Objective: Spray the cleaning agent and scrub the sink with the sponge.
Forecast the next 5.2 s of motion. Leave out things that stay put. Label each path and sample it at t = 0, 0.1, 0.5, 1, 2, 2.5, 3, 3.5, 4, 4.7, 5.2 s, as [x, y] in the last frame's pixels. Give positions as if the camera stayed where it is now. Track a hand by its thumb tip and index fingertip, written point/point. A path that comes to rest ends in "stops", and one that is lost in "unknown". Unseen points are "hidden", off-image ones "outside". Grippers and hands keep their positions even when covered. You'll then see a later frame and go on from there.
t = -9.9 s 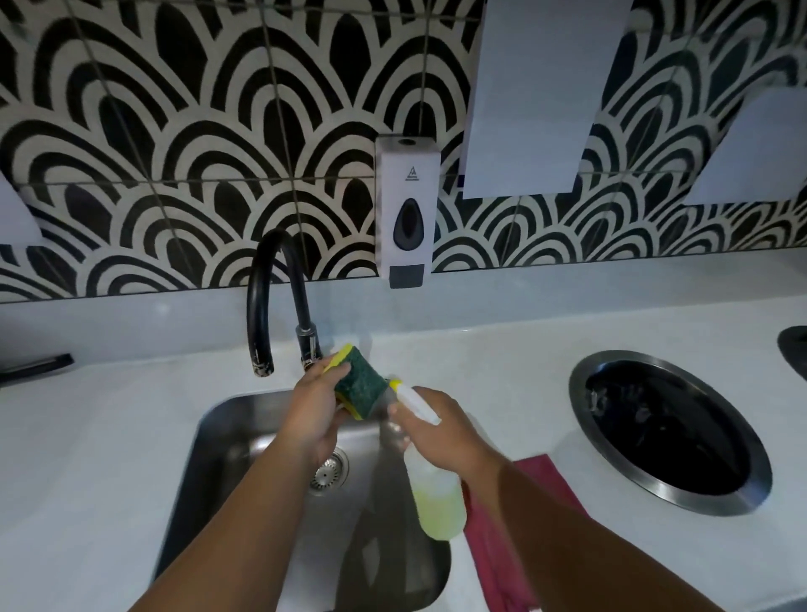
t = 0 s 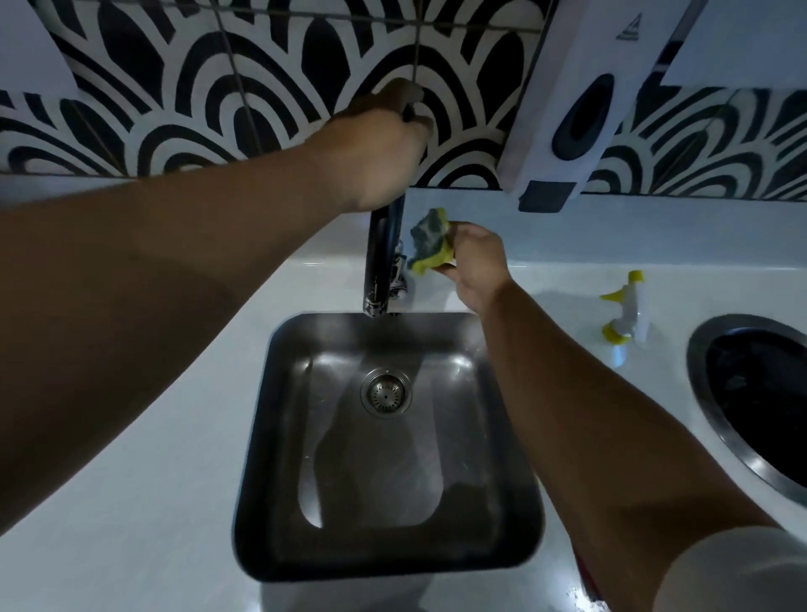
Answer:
green and yellow sponge: [431, 241] [439, 221] [404, 117] [329, 274] [372, 251] [383, 266] [381, 288] [377, 216] [382, 208] [385, 140] [384, 131]
right hand: [446, 237]/[435, 235] [454, 214]/[445, 212] [439, 83]/[419, 84] [379, 132]/[357, 127] [387, 126]/[352, 133] [387, 132]/[357, 142] [389, 127]/[355, 139] [385, 132]/[355, 140] [386, 127]/[442, 76] [378, 133]/[392, 136] [394, 137]/[389, 162]

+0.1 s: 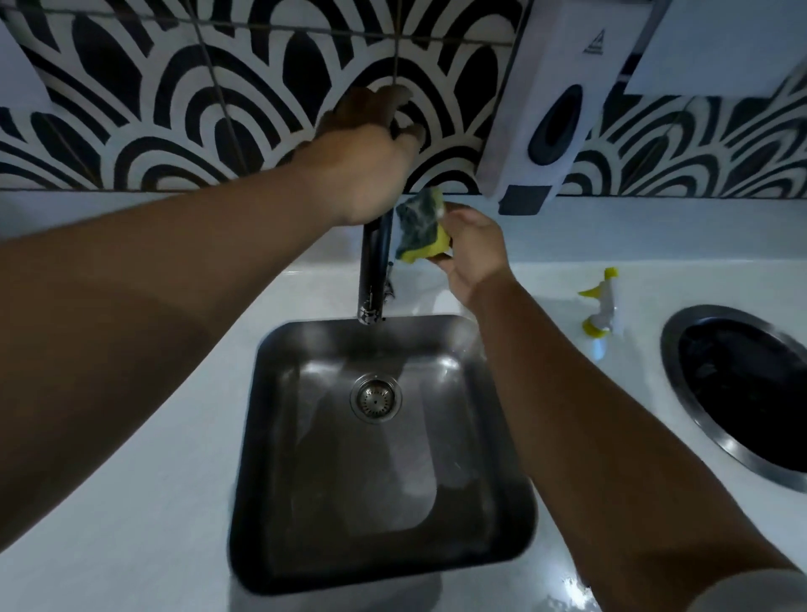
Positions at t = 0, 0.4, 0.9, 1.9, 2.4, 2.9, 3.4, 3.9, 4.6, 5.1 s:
green and yellow sponge: [422, 226] [389, 128] [315, 282] [357, 258] [368, 272] [366, 294] [361, 223] [365, 215] [367, 149] [366, 141]
left hand: [407, 133]/[403, 114] [383, 110]/[375, 98] [311, 281]/[302, 267] [360, 264]/[361, 251] [365, 277]/[366, 280] [362, 296]/[373, 293] [355, 236]/[359, 227] [363, 226]/[366, 213] [366, 159]/[383, 170] [363, 130]/[365, 138]
right hand: [437, 219]/[428, 217] [422, 96]/[403, 97] [364, 142]/[342, 138] [371, 136]/[337, 143] [371, 142]/[342, 152] [373, 137]/[339, 149] [369, 142]/[339, 150] [370, 137]/[422, 88] [363, 143]/[375, 146] [378, 146]/[374, 170]

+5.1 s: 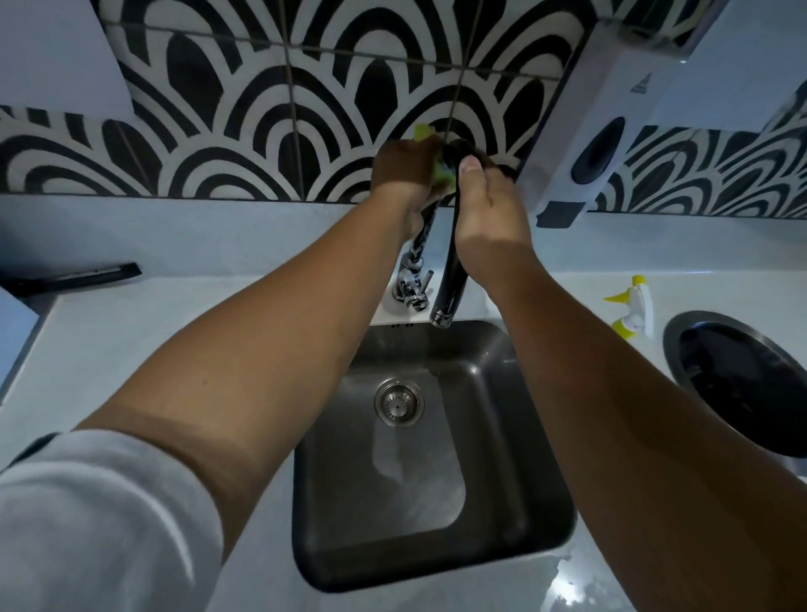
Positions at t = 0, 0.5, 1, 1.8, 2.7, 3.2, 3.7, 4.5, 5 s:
green and yellow sponge: [432, 158] [445, 142] [493, 177] [473, 363] [485, 180] [440, 201] [446, 194] [455, 418] [467, 386]
left hand: [431, 148]/[432, 156] [444, 142]/[452, 144] [492, 196]/[496, 179] [435, 347]/[450, 340] [448, 263]/[452, 255] [470, 294]/[456, 263] [474, 296]/[462, 265] [443, 415]/[446, 421] [465, 377]/[467, 376]
right hand: [470, 165]/[453, 185] [499, 197]/[506, 174] [505, 236]/[517, 204] [480, 366]/[478, 360] [493, 202]/[480, 162] [454, 205]/[448, 218] [456, 195]/[459, 199] [474, 411]/[452, 404] [610, 330]/[664, 302]

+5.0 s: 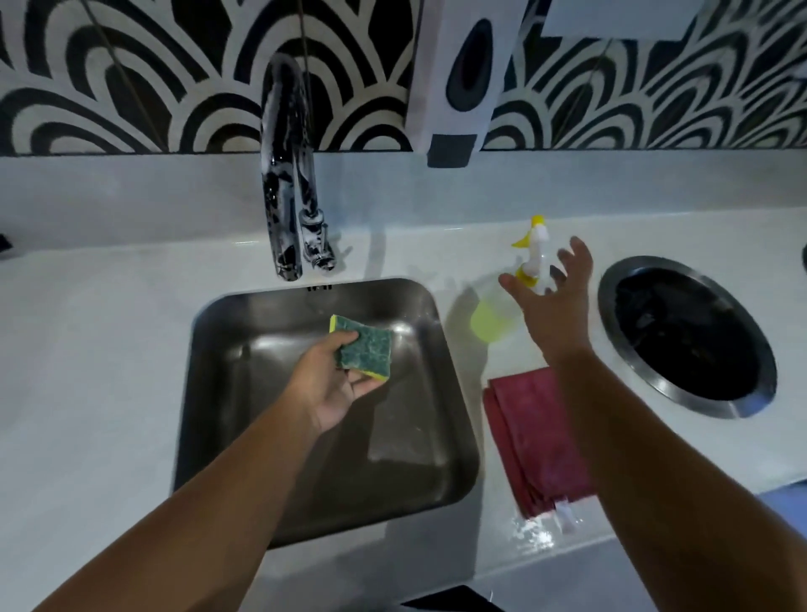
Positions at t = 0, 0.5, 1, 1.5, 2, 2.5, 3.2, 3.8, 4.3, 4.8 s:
green and yellow sponge: [362, 347] [321, 320] [308, 326] [372, 320] [359, 374] [378, 326] [234, 309] [366, 288] [256, 326] [321, 304]
spray bottle with yellow nozzle: [513, 290] [413, 371] [398, 386] [496, 294] [504, 314] stops
left hand: [356, 337]/[365, 336] [290, 296]/[320, 296] [287, 300]/[310, 306] [367, 326]/[363, 312] [345, 359]/[354, 359] [223, 331]/[217, 309] [211, 333]/[215, 310] stops
right hand: [506, 278]/[568, 243] [380, 347]/[360, 338] [357, 355]/[355, 354] [498, 256]/[505, 241] [391, 372]/[384, 364] [375, 323]/[384, 321] [218, 322]/[221, 313] [356, 295]/[361, 289] [253, 344]/[255, 335] [313, 310]/[322, 305]

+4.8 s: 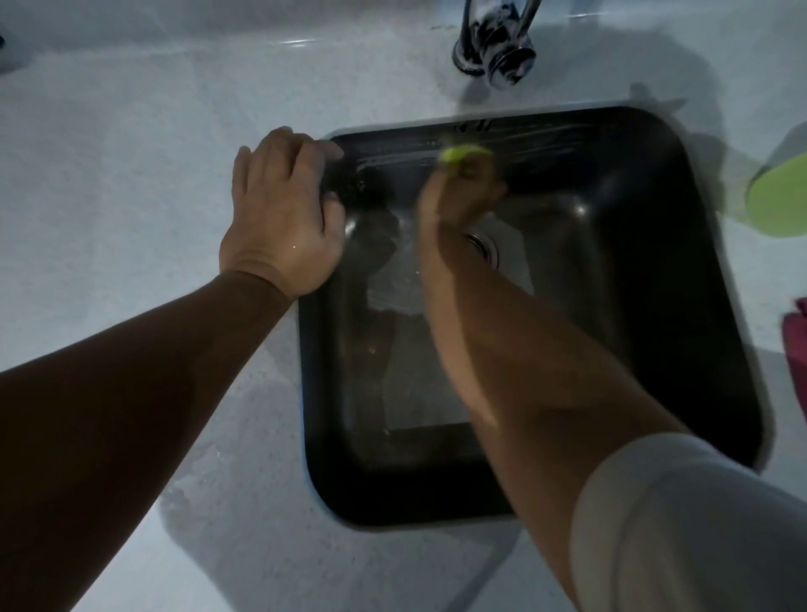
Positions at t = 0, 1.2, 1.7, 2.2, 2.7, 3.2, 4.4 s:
green and yellow sponge: [464, 158] hidden hidden [435, 197] [484, 251] [658, 217] [635, 136]
spray bottle with yellow nozzle: [782, 197] [782, 197] [782, 197] [782, 197] [782, 197] [782, 197] [597, 294]
left hand: [330, 197]/[327, 154] [331, 203]/[331, 162] [326, 205]/[329, 164] [331, 202]/[335, 168] [458, 239]/[450, 227] [667, 221]/[645, 209] [624, 133]/[625, 103]

